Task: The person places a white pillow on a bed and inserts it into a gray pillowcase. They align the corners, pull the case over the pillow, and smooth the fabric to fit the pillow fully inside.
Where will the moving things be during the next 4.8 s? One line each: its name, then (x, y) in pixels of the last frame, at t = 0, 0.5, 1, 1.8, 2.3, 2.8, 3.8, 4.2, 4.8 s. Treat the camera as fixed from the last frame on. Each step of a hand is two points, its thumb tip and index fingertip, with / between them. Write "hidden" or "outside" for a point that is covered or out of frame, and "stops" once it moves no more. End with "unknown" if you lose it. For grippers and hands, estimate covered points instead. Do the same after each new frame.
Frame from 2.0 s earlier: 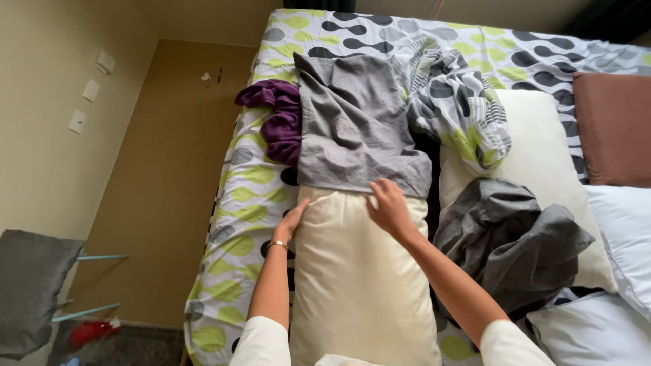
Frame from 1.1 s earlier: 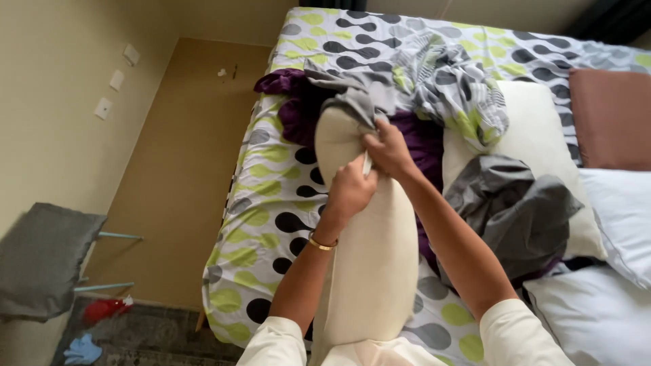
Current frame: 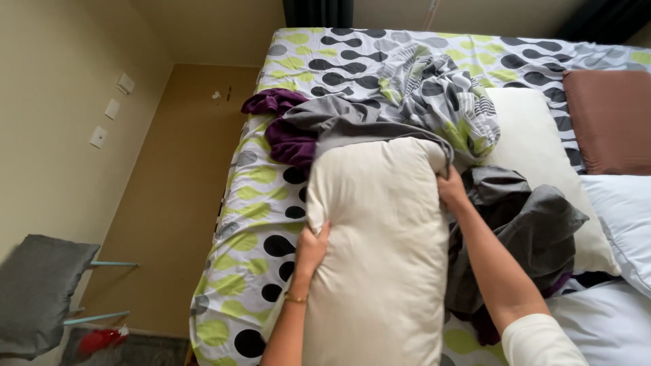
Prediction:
cream-white pillow: (376, 249) (352, 245) (350, 234) (353, 230) (356, 226) (346, 221) (350, 230) (348, 241) (355, 242)
gray pillowcase: (361, 124) (345, 131) (343, 134) (351, 130) (355, 125) (352, 123) (350, 133) stops
left hand: (331, 224)/(321, 228) (312, 214)/(293, 200) (394, 192)/(391, 178) (374, 156)/(375, 154) (341, 138)/(347, 135) (400, 148)/(404, 148) (321, 154)/(283, 160) (311, 175)/(295, 189) (313, 178)/(298, 184)
right hand: (436, 178)/(436, 163) (417, 181)/(424, 179) (419, 171)/(421, 172) (425, 181)/(426, 178) (415, 190)/(414, 190) (401, 173)/(404, 165) (419, 190)/(419, 189) (402, 210)/(398, 211) (404, 185)/(413, 173)

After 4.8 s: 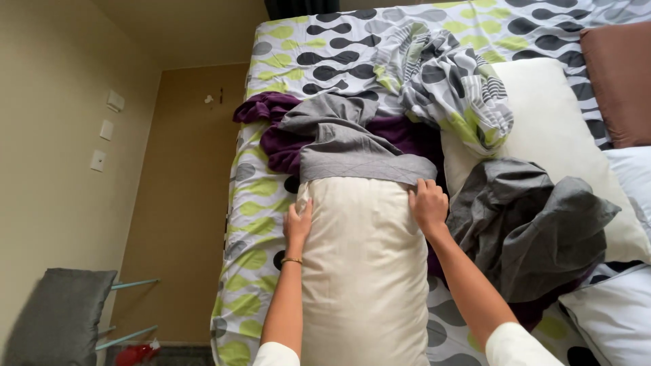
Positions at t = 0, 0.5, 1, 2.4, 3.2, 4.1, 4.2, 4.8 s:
cream-white pillow: (364, 262) (357, 261) (355, 257) (357, 257) (358, 252) (383, 255) (381, 258) (379, 263)
left hand: (311, 198)/(297, 203) (378, 208)/(373, 215) (369, 194)/(366, 202) (410, 200)/(396, 200) (400, 183)/(404, 193) (341, 210)/(336, 204) (337, 210)/(334, 204) (337, 206)/(331, 190)
right hand: (411, 193)/(420, 180) (405, 199)/(403, 200) (429, 201)/(432, 195) (416, 207)/(426, 192) (414, 198)/(410, 196) (343, 167)/(341, 163) (339, 175)/(337, 173) (337, 173)/(331, 164)

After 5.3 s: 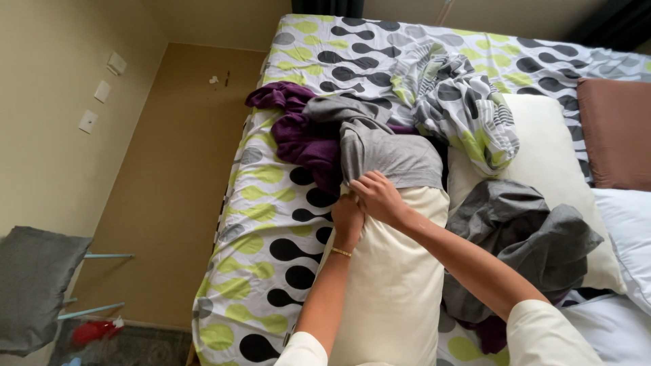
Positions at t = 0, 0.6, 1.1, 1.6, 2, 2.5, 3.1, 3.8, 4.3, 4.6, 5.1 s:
cream-white pillow: (387, 259) (374, 252) (372, 247) (376, 256) (371, 262) (369, 254) (371, 256) (368, 273) (355, 275) (349, 275) (338, 270)
gray pillowcase: (376, 147) (370, 144) (375, 145) (381, 152) (373, 162) (371, 153) (365, 143) (367, 153) (364, 164) (355, 160) (338, 148)
left hand: (361, 197)/(358, 189) (321, 185)/(317, 167) (333, 176)/(335, 174) (340, 200)/(344, 203) (329, 217)/(336, 217) (324, 205)/(315, 219) (405, 239)/(393, 245) (393, 223)/(376, 206) (352, 209)/(345, 211) (340, 215)/(333, 216) (295, 196)/(303, 169)
right hand: (357, 192)/(352, 186) (402, 187)/(402, 176) (415, 208)/(413, 196) (337, 238)/(346, 208) (327, 253)/(333, 233) (368, 205)/(393, 185) (400, 201)/(406, 192) (391, 181)/(387, 176) (376, 217)/(371, 214) (365, 214)/(360, 209) (344, 194)/(350, 176)

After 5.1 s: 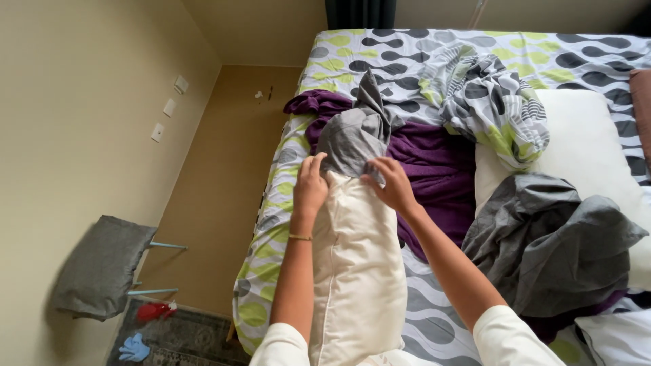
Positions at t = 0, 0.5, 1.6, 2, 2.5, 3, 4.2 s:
cream-white pillow: (356, 244) (352, 243) (356, 243) (356, 240) (376, 241) (384, 247) (387, 240)
gray pillowcase: (356, 134) (354, 140) (360, 143) (356, 142) (379, 145) (407, 157) (403, 146)
left hand: (318, 177)/(325, 154) (332, 168)/(331, 171) (339, 180)/(336, 172) (331, 182)/(329, 177) (332, 177)/(328, 170) (337, 194)/(340, 192) (363, 238)/(370, 229)
right hand: (362, 176)/(367, 160) (358, 195)/(350, 194) (384, 200)/(383, 196) (387, 193)/(387, 189) (424, 175)/(418, 174) (433, 207)/(428, 204) (413, 190)/(425, 180)

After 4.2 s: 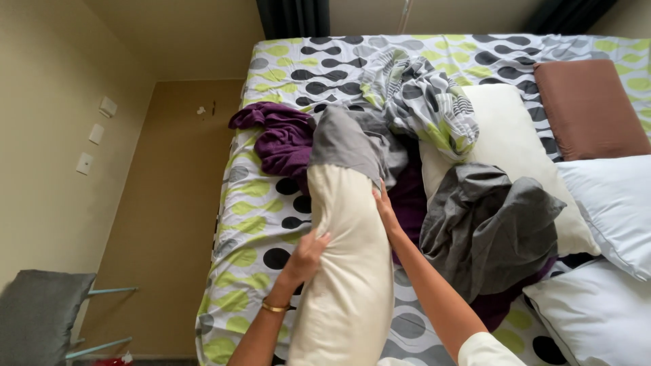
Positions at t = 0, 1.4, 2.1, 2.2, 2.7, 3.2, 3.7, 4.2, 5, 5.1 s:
cream-white pillow: (349, 239) (338, 243) (332, 240) (335, 242) (336, 249) (335, 249) (341, 253) stops
gray pillowcase: (353, 145) (328, 155) (333, 149) (336, 150) (332, 156) (336, 154) stops
left hand: (325, 241)/(331, 231) (391, 201)/(362, 208) (341, 187)/(347, 195) (347, 185)/(352, 193) (361, 209)/(355, 217) (379, 207)/(370, 217) (340, 222)/(334, 212) (352, 227)/(347, 213) stops
right hand: (368, 187)/(379, 175) (379, 187)/(381, 182) (383, 202)/(380, 200) (380, 211)/(376, 210) (376, 213)/(376, 211) (380, 215)/(379, 213) (370, 198)/(373, 191) (366, 187)/(367, 187) (371, 184)/(372, 186) (374, 195)/(374, 197)

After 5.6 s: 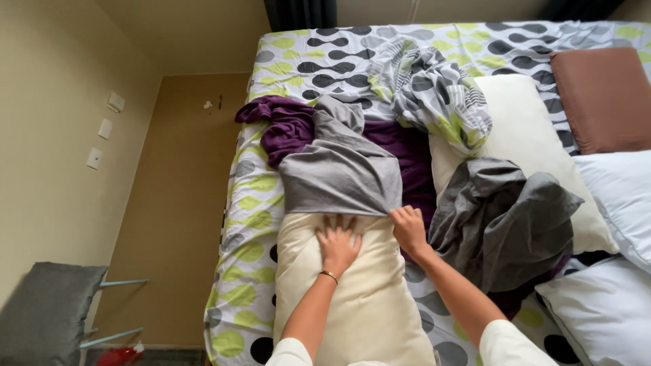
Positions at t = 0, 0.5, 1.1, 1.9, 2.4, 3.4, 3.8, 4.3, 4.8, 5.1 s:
cream-white pillow: (343, 262) (342, 255) (346, 257) (350, 263) (347, 257) (350, 257) (343, 259) (343, 270) (340, 273) (343, 280)
gray pillowcase: (341, 165) (333, 165) (344, 172) (346, 180) (342, 171) (350, 176) (339, 167) (334, 169) (328, 174) (337, 187)
left hand: (364, 237)/(353, 232) (294, 216)/(285, 199) (303, 211)/(301, 212) (308, 231)/(305, 235) (297, 226)/(295, 237) (299, 225)/(301, 226) (298, 219)/(300, 223) (363, 224)/(356, 228) (343, 238)/(328, 247) (329, 232)/(335, 235)
right hand: (393, 218)/(391, 216) (389, 212)/(396, 202) (399, 239)/(402, 245) (359, 230)/(359, 231) (356, 230)/(357, 224) (400, 244)/(404, 250) (384, 233)/(393, 232) (377, 216)/(380, 207) (362, 210)/(357, 208) (357, 245)/(355, 249)

